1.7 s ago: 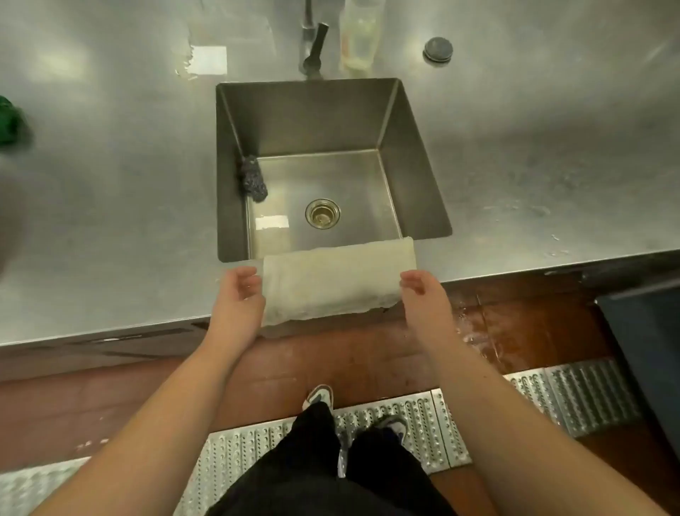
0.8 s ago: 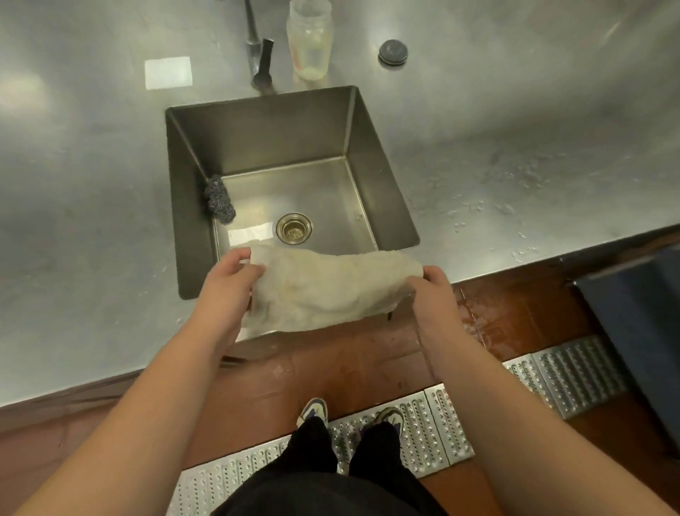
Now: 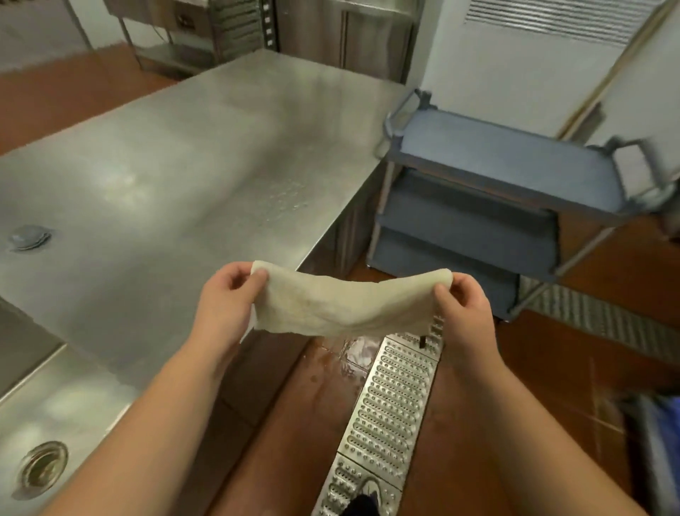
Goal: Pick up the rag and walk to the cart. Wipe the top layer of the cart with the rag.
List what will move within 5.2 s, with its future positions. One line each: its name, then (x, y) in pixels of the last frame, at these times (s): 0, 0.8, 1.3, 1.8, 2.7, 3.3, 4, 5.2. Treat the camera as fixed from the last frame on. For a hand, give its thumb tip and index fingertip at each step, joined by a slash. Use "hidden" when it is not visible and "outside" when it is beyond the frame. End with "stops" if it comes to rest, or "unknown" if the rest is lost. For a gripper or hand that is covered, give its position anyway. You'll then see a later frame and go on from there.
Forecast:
cream-colored rag: (348, 304) (469, 213) (494, 157) (569, 136) (581, 136) (613, 134) (587, 149) (461, 119)
left hand: (262, 271)/(268, 274) (418, 169)/(421, 158) (479, 126)/(480, 107) (555, 141)/(565, 129) (517, 121)/(526, 119) (561, 131)/(570, 127) (535, 139)/(544, 132) (437, 124)/(442, 117)
right hand: (438, 285)/(436, 277) (548, 204)/(550, 207) (526, 162)/(517, 164) (588, 120)/(567, 132) (587, 137)/(591, 128) (614, 144)/(613, 132) (573, 148)/(585, 143) (452, 118)/(454, 112)

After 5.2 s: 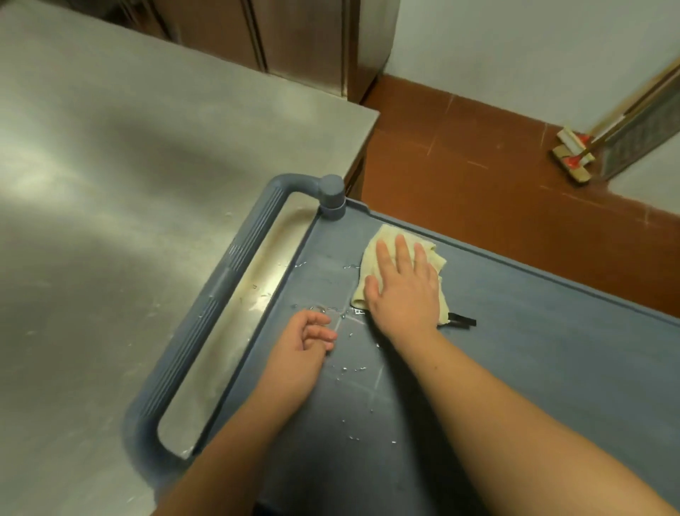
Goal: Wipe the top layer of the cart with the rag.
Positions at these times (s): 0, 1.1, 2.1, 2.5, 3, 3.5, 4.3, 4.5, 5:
cream-colored rag: (402, 272) (338, 279) outside outside outside outside (604, 355) (616, 359) (534, 341)
left hand: (318, 344)/(330, 324) (279, 362)/(287, 341) (598, 392)/(634, 382) (666, 414)/outside (656, 404)/(670, 379) (634, 399)/(647, 373) (542, 371)/(556, 340) (508, 360)/(524, 326) (463, 360)/(482, 323)
right hand: (374, 277)/(384, 244) (317, 291)/(324, 255) outside outside outside outside (578, 357)/(581, 322) (591, 355)/(598, 323) (504, 347)/(506, 312)

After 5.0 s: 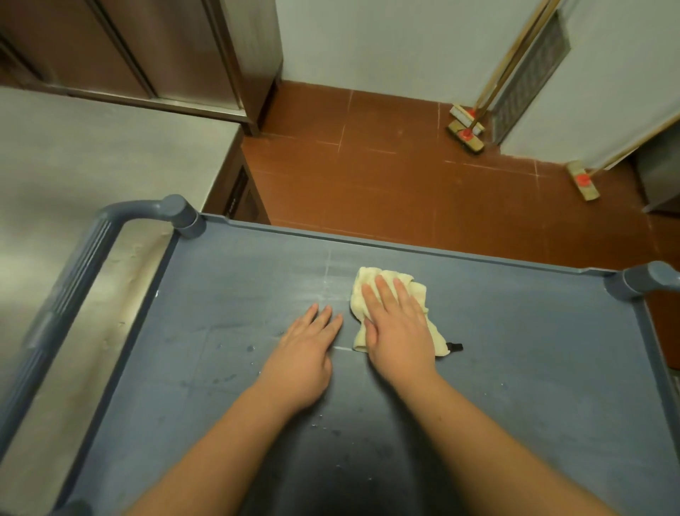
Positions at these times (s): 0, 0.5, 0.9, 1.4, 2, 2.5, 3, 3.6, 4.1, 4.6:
cream-colored rag: (394, 310) (492, 326) (632, 350) (590, 332) (597, 307) (550, 301) (430, 286) (252, 256) (199, 283) (191, 292)
left hand: (325, 344)/(340, 305) (424, 347)/(442, 310) (506, 366)/(522, 332) (442, 359)/(456, 325) (523, 313)/(539, 281) (467, 306)/(482, 277) (341, 306)/(352, 273) (202, 315)/(206, 275) (139, 366)/(142, 319) (121, 399)/(106, 341)
right hand: (371, 321)/(369, 288) (473, 340)/(470, 302) (623, 349)/(610, 317) (568, 325)/(577, 298) (581, 306)/(597, 281) (531, 294)/(531, 282) (408, 281)/(417, 259) (229, 259)/(232, 241) (177, 293)/(172, 275) (170, 298)/(157, 282)

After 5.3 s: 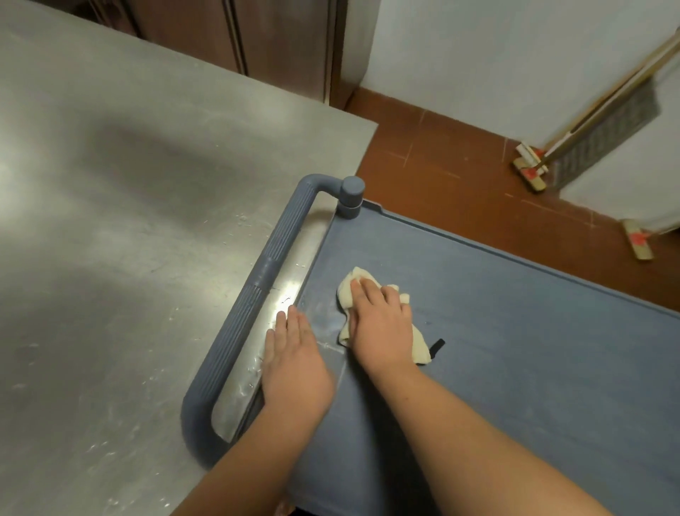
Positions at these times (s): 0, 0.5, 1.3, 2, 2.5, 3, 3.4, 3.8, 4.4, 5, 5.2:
cream-colored rag: (378, 315) (437, 332) (529, 361) (631, 407) outside outside (658, 426) (501, 370) (336, 329) (438, 380) (528, 417)
left hand: (316, 355)/(295, 304) (397, 341)/(402, 297) (461, 359)/(461, 316) (600, 405)/(586, 370) (679, 434)/(661, 393) (646, 426)/(632, 388) (530, 403)/(523, 372) (396, 381)/(404, 352) (310, 384)/(321, 329) (387, 414)/(389, 365) (484, 449)/(483, 399)
right hand: (355, 310)/(357, 286) (412, 321)/(419, 298) (508, 354)/(512, 328) (605, 396)/(612, 369) outside outside (636, 405)/(641, 385) (482, 357)/(488, 334) (314, 320)/(316, 296) (419, 373)/(427, 344) (507, 406)/(516, 377)

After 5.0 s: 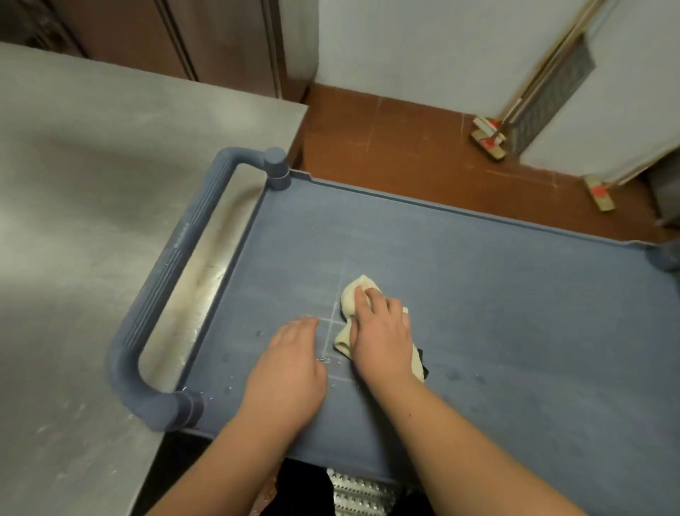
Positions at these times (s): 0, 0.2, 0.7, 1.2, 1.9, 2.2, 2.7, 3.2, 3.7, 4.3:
cream-colored rag: (375, 326) (462, 348) outside outside (371, 362) (256, 351) (343, 373) (594, 448) outside (442, 418)
left hand: (311, 351)/(313, 310) (406, 372)/(405, 331) (591, 413)/(585, 372) (557, 414)/(555, 372) (270, 411)/(275, 364) (215, 416)/(223, 359) (253, 429)/(258, 372) (514, 466)/(511, 411) (616, 496)/(613, 436) (345, 458)/(349, 403)
right hand: (358, 323)/(362, 294) (442, 341)/(448, 313) (661, 406)/(674, 377) (671, 411)/(679, 388) (351, 356)/(357, 327) (234, 350)/(234, 317) (324, 369)/(326, 337) (565, 435)/(575, 403) outside (422, 406)/(434, 379)

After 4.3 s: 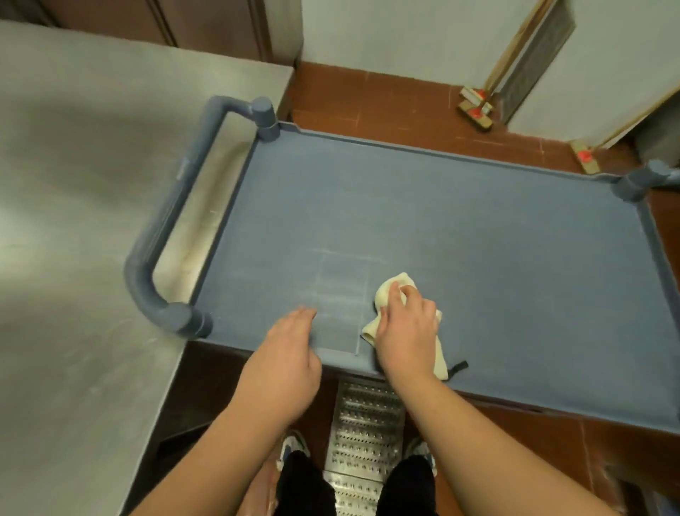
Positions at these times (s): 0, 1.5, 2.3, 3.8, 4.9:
cream-colored rag: (404, 322) (273, 318) (594, 359) (579, 365) (649, 363)
left hand: (311, 342)/(313, 299) (223, 365)/(221, 317) (564, 377)/(566, 333) (571, 347)/(563, 334) (577, 342)/(580, 317)
right hand: (386, 313)/(395, 291) (269, 333)/(259, 314) (589, 366)/(579, 339) (637, 356)/(570, 335) (626, 349)/(647, 319)

